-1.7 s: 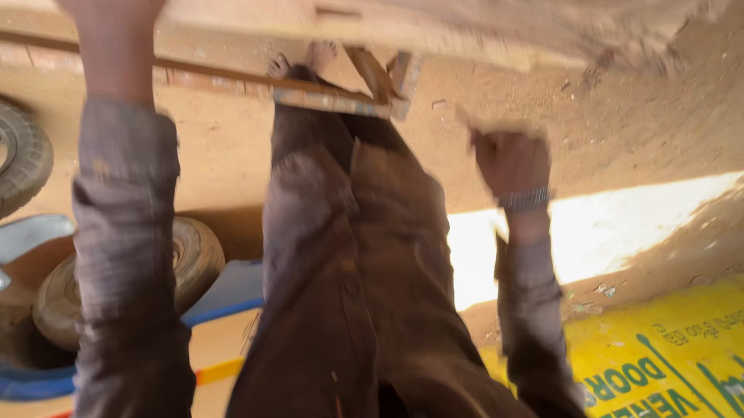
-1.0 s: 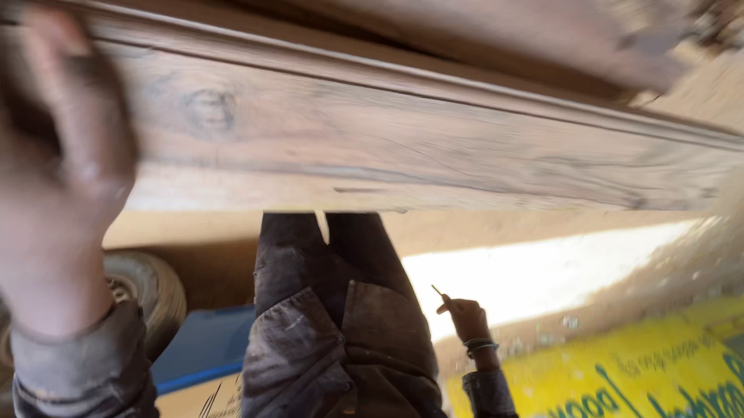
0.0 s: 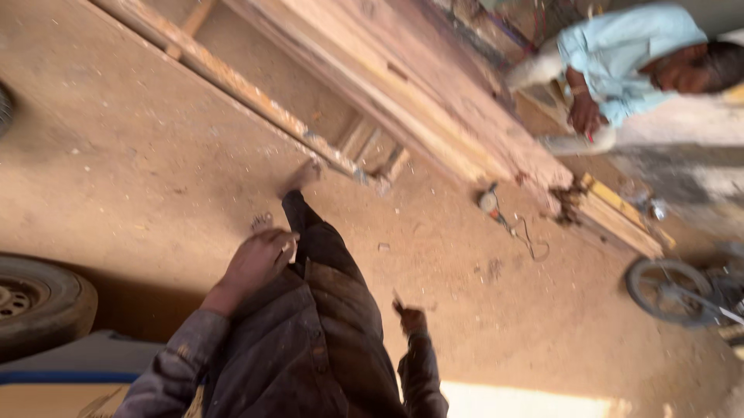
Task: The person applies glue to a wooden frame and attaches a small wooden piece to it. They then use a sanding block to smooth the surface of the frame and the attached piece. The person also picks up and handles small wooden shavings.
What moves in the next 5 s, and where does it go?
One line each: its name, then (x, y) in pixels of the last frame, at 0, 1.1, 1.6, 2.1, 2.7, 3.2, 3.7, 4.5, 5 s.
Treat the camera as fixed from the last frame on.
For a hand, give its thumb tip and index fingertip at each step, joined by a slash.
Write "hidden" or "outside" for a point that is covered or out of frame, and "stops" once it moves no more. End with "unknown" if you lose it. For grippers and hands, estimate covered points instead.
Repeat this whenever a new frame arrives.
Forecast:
thin dark pencil-like stick: (398, 302) (485, 404) (532, 388) (576, 370) (565, 222) (601, 118) (612, 50) hidden hidden
left hand: (295, 247)/(295, 235) (484, 408)/(490, 405) (526, 381)/(531, 376) (569, 364)/(570, 359) (544, 207)/(545, 198) (580, 118)/(589, 99) (594, 40)/(596, 30) outside outside
right hand: (386, 296)/(392, 314) (484, 402)/(483, 393) (531, 386)/(530, 376) (575, 370)/(566, 356) (556, 225)/(553, 201) (604, 127)/(604, 104) (619, 50)/(605, 37) outside unknown

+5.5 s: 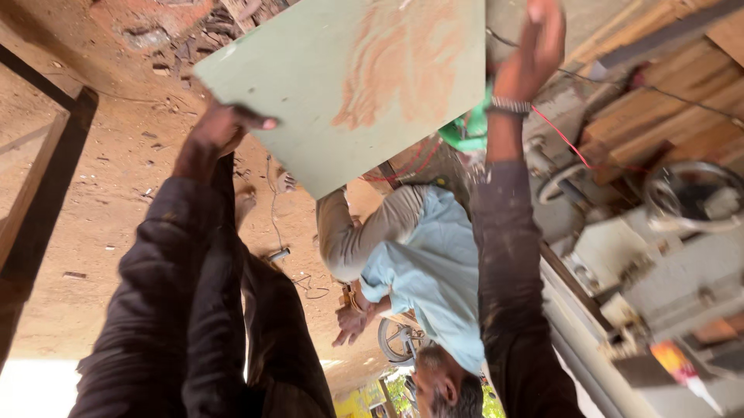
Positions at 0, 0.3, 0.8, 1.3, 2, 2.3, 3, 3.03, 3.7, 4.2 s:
pale green rectangular board: (358, 75) (366, 88) (379, 56) (117, 68) outside outside outside outside outside outside
left hand: (270, 127)/(274, 83) (257, 161)/(258, 118) (243, 86)/(258, 66) outside outside outside outside outside outside outside
right hand: outside (539, 128)/(526, 105) (525, 100)/(514, 99) (356, 31)/(352, 29) outside outside outside outside outside outside

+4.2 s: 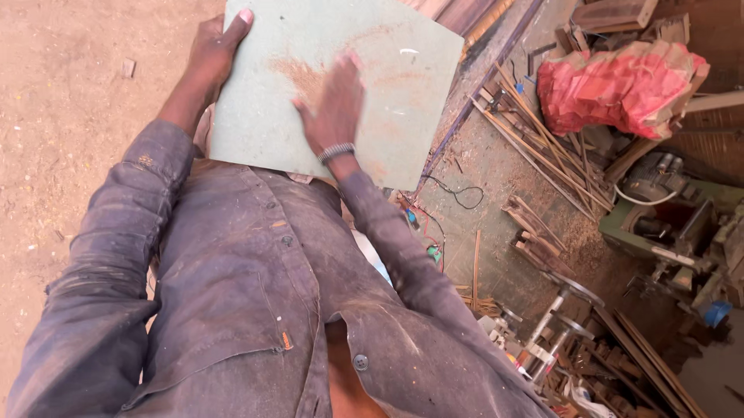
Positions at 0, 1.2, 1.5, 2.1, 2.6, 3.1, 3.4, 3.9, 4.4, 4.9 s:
pale green rectangular board: (334, 84) (274, 93) (281, 125) outside stops
left hand: (247, 19)/(254, 33) (224, 26)/(242, 27) (238, 55)/(256, 59) (119, 203)/(130, 172) (191, 252)/(199, 241) (263, 272)/(262, 273) (271, 266)/(272, 266) (275, 257)/(278, 256) (248, 281)/(255, 277) (97, 352)/(120, 339)
right hand: (294, 100)/(342, 63) (268, 74)/(316, 36) (333, 93)/(344, 84) (482, 166)/(478, 168) (682, 233)/(684, 237) outside (716, 236)/(712, 240) (638, 209)/(644, 210) (500, 225)/(512, 207) (285, 320)/(324, 294)

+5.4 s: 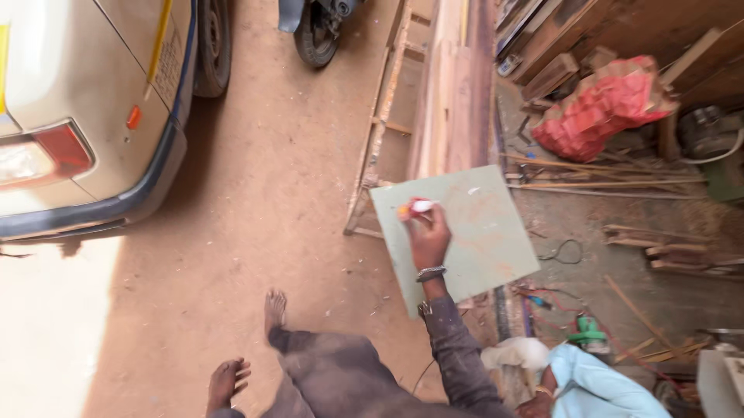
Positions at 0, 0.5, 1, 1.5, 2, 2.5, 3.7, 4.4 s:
small glue bottle with orange label and white nozzle: (414, 209) (522, 145) (517, 156) (492, 168) (489, 133) (469, 153) (505, 148) (496, 156)
left hand: (240, 348)/(248, 346) (265, 405)/(271, 410) (213, 248)/(222, 258) (219, 190)/(221, 197) (258, 126)/(261, 136) (299, 111)/(297, 118) (313, 125)/(311, 132) (317, 127)/(313, 132)
right hand: (405, 211)/(418, 200) (482, 179)/(492, 174) (486, 202)/(498, 206) (471, 216)/(480, 226) (456, 195)/(475, 203) (450, 206)/(460, 224) (453, 196)/(464, 208) (451, 206)/(465, 220)

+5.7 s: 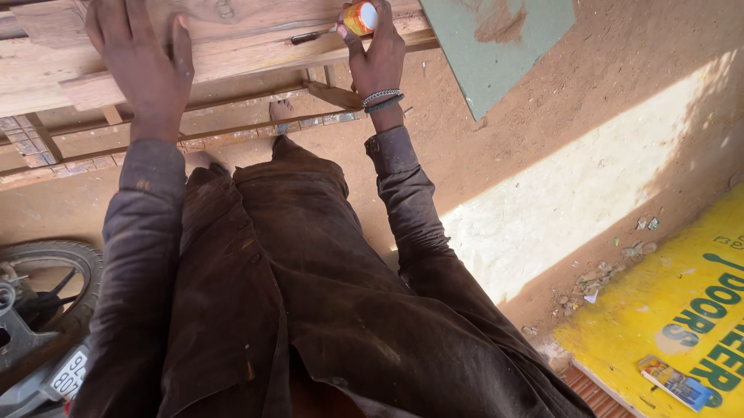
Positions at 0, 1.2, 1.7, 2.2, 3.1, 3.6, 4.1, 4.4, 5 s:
small glue bottle with orange label and white nozzle: (356, 20) (343, 49) (353, 39) (368, 61) outside hidden hidden hidden hidden
left hand: (167, 27)/(142, 1) (179, 12)/outside (178, 12)/outside (165, 26)/outside outside unknown
right hand: (338, 27)/(365, 1) (338, 52)/(355, 42) (340, 42)/(363, 28) (367, 58)/(373, 48) (353, 95)/(343, 92) (497, 69)/(508, 60) (525, 11)/outside (514, 26)/(525, 6) (531, 23)/(533, 16)

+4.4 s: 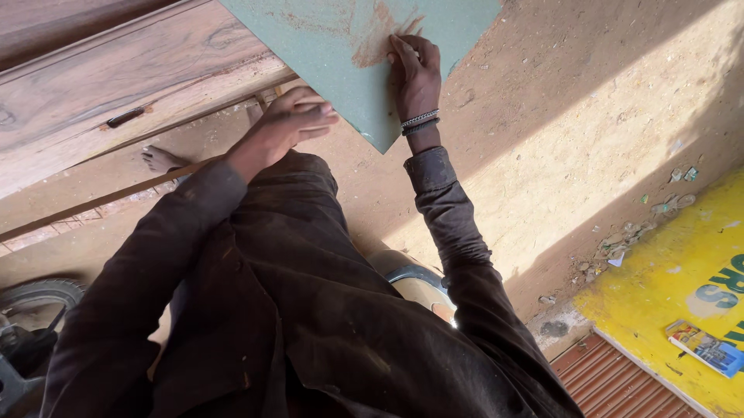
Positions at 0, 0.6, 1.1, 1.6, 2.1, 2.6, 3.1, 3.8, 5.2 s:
left hand: (323, 110)/(322, 99) (335, 110)/(332, 101) (172, 195)/(182, 180) (41, 236)/(48, 221) (54, 258)/(60, 251) (46, 248)/(52, 241) (44, 252)/(48, 242) (48, 253)/(49, 245) (48, 251)/(57, 245)
right hand: (388, 55)/(393, 33) (413, 46)/(414, 37) (282, 88)/(274, 66) (184, 110)/(182, 96) (188, 109)/(193, 98) (184, 107)/(189, 96) (183, 108)/(186, 96) (168, 109)/(158, 99) (151, 115)/(162, 92)

